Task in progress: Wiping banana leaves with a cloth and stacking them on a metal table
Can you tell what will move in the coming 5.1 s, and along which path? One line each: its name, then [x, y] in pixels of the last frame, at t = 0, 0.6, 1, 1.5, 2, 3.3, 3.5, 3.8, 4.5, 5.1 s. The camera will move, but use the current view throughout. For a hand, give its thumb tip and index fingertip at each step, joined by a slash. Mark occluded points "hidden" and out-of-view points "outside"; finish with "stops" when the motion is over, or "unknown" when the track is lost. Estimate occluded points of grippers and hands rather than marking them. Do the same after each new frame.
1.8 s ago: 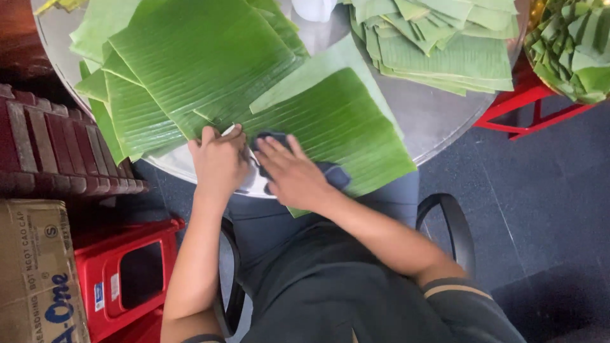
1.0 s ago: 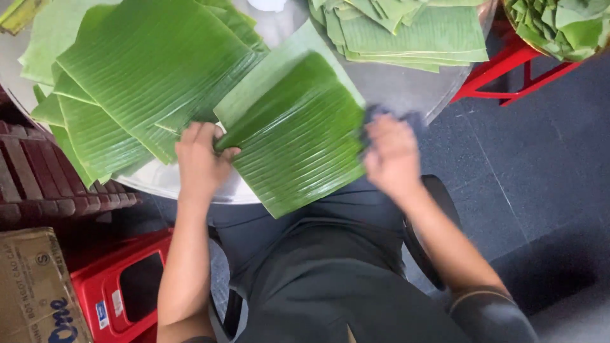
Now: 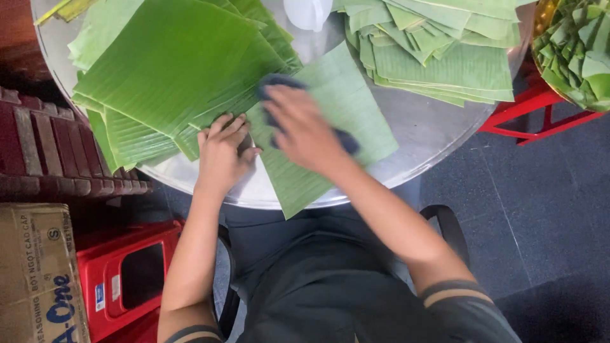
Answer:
dark blue cloth: [300, 112] [303, 152] [308, 130] [297, 132] [295, 106] [314, 153] [387, 130] [331, 139] [331, 92] [546, 121]
square banana leaf with pale underside: [322, 129] [332, 152] [336, 144] [334, 144] [324, 137] [324, 132] [320, 134] [323, 135] [313, 133] [314, 106]
left hand: [258, 152]/[249, 125] [246, 144]/[255, 140] [275, 157]/[268, 145] [262, 157]/[264, 149] [259, 140]/[262, 125] [274, 186]/[265, 142] [277, 187]/[266, 142] [277, 188]/[265, 143] [276, 209]/[280, 193] [204, 98]/[210, 119]
right hand: [280, 134]/[272, 106] [275, 167]/[264, 149] [277, 146]/[266, 120] [277, 165]/[264, 138] [281, 135]/[272, 102] [305, 177]/[299, 153] [367, 156]/[368, 136] [320, 165]/[319, 136] [328, 109]/[315, 101] [587, 123]/[584, 86]

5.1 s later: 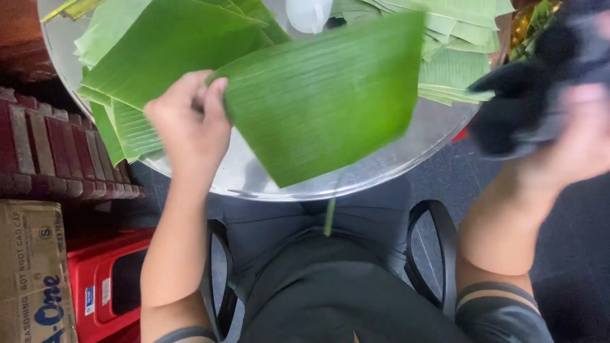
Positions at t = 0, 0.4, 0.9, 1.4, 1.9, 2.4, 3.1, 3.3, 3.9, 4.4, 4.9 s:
dark blue cloth: [534, 91] [275, 110] [314, 111] [329, 148] [406, 132] [460, 150] [461, 149] [456, 149] [470, 150] [341, 130] [284, 104]
square banana leaf with pale underside: [319, 97] [334, 137] [328, 138] [328, 134] [323, 135] [323, 127] [202, 52] stops
ribbed banana leaf with yellowish edge: hidden hidden hidden hidden hidden outside outside outside outside [334, 119] [334, 110]
left hand: [222, 82]/[227, 101] [245, 138]/[247, 127] [245, 134]/[250, 123] [267, 150]/[250, 120] [265, 121]/[250, 101] [258, 112]/[252, 96] [300, 33]/[306, 19] [405, 15]/[404, 6] [415, 16]/[410, 19] [269, 140]/[277, 133] [260, 131]/[254, 121]
right hand: [568, 87]/[563, 59] [258, 125]/[250, 105] [289, 122]/[285, 108] [312, 162]/[308, 145] [399, 143]/[407, 123] [472, 147]/[474, 135] [470, 146]/[476, 139] [462, 148]/[466, 141] [478, 145]/[480, 139] [335, 145]/[334, 119] [274, 127]/[259, 104]

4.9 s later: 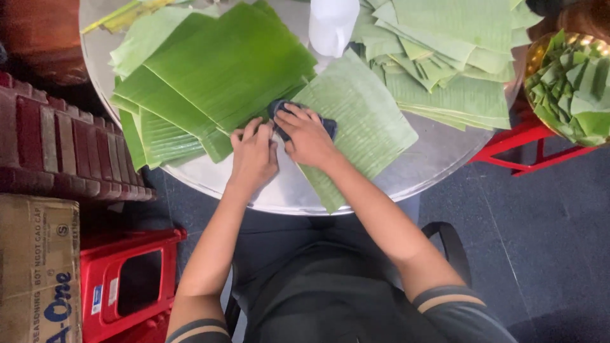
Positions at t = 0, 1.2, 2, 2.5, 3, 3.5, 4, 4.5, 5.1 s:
dark blue cloth: [300, 120] [326, 162] [336, 99] [356, 89] [364, 77] [363, 119] [323, 137] [309, 143] [295, 179]
ribbed banana leaf with yellowish edge: [348, 129] [338, 146] [335, 150] [334, 157] [336, 155] [333, 161] [335, 153] [336, 148] [341, 141]
left hand: [275, 144]/[270, 135] [287, 172]/[276, 135] [290, 171]/[277, 134] [290, 173]/[272, 134] [286, 171]/[274, 135] [282, 174]/[273, 137] [282, 169]/[271, 133] [283, 165]/[274, 130] [294, 202]/[281, 190]
right hand: [289, 142]/[276, 119] [341, 141]/[327, 126] [335, 113]/[324, 93] [354, 100]/[344, 88] [368, 103]/[357, 87] [364, 130]/[355, 118] [329, 152]/[322, 133] [303, 166]/[297, 149] [303, 206]/[291, 174]

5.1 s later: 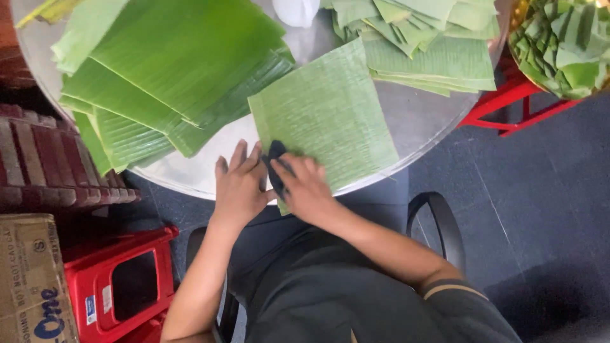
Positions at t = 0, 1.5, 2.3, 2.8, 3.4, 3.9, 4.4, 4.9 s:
dark blue cloth: [277, 167] [399, 121] [290, 113] [352, 88] [419, 80] [307, 65] [303, 103] [334, 139]
ribbed banana leaf with yellowish edge: [322, 122] [320, 126] [315, 120] [309, 144] [322, 141] [311, 147] [318, 139] [317, 138]
left hand: [279, 192]/[263, 181] [285, 197]/[268, 160] [292, 208]/[294, 193] [272, 221]/[281, 211] [239, 112]/[242, 107] [249, 154]/[242, 145] [236, 157]/[242, 146] [240, 157]/[243, 149]
right hand: [290, 195]/[272, 162] [399, 145]/[391, 122] [296, 147]/[275, 135] [365, 90]/[344, 82] [437, 102]/[434, 74] [308, 104]/[292, 85] [307, 139]/[293, 118] [333, 175]/[324, 158]

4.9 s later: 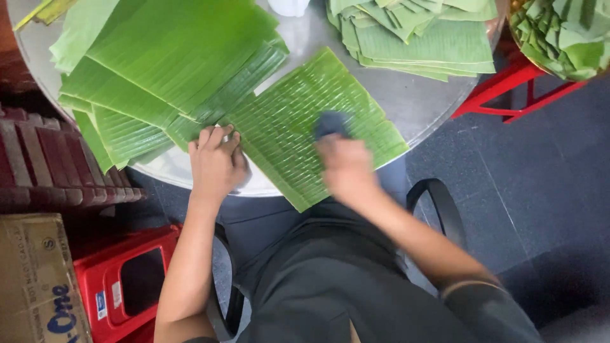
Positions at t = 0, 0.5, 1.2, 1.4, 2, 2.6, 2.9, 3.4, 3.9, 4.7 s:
dark blue cloth: [331, 129] [308, 155] [375, 126] [380, 121] [367, 131] [329, 123] [329, 113] [436, 102] [443, 90] [493, 108]
ribbed banana leaf with yellowish edge: [315, 129] [310, 124] [304, 123] [301, 123] [304, 124] [312, 126] [312, 126] [180, 64] [193, 52] [193, 52]
pale green banana leaf: outside outside outside outside outside outside outside outside outside [365, 95]
left hand: [238, 150]/[240, 141] [252, 155]/[238, 136] [314, 209]/[314, 170] [307, 208]/[313, 170] [306, 208]/[313, 170] [306, 208]/[312, 170] [298, 199]/[308, 179] outside/[59, 19] outside [312, 113]/[316, 110]
right hand: [331, 164]/[322, 148] [316, 191]/[306, 174] [372, 153]/[357, 147] [373, 146]/[361, 141] [352, 155]/[350, 156] [317, 146]/[305, 144] [331, 144]/[310, 134] [448, 99]/[448, 87] [442, 103]/[438, 92] [493, 109]/[496, 105]

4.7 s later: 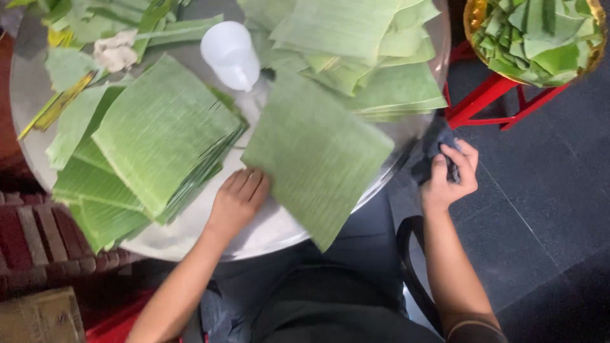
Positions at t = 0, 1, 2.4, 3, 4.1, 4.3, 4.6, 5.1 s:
dark blue cloth: [437, 152] [248, 179] [289, 134] [315, 139] [300, 164] [256, 205] [323, 161] [274, 281]
pale green banana leaf: [315, 154] [275, 174] [282, 200] [273, 175] [276, 173] [277, 171] [270, 174] [273, 181]
left hand: [265, 181]/[268, 177] [226, 200]/[211, 173] [246, 217]/[227, 185] [241, 201]/[222, 174] [241, 201]/[223, 174] [238, 200]/[222, 173] [240, 201]/[222, 173] [245, 216]/[230, 192]
right hand: [436, 154]/[439, 149] [259, 207]/[244, 200] [284, 151]/[271, 136] [310, 155]/[301, 142] [298, 182]/[291, 168] [269, 221]/[257, 201] [322, 175]/[315, 163] [277, 284]/[262, 286]

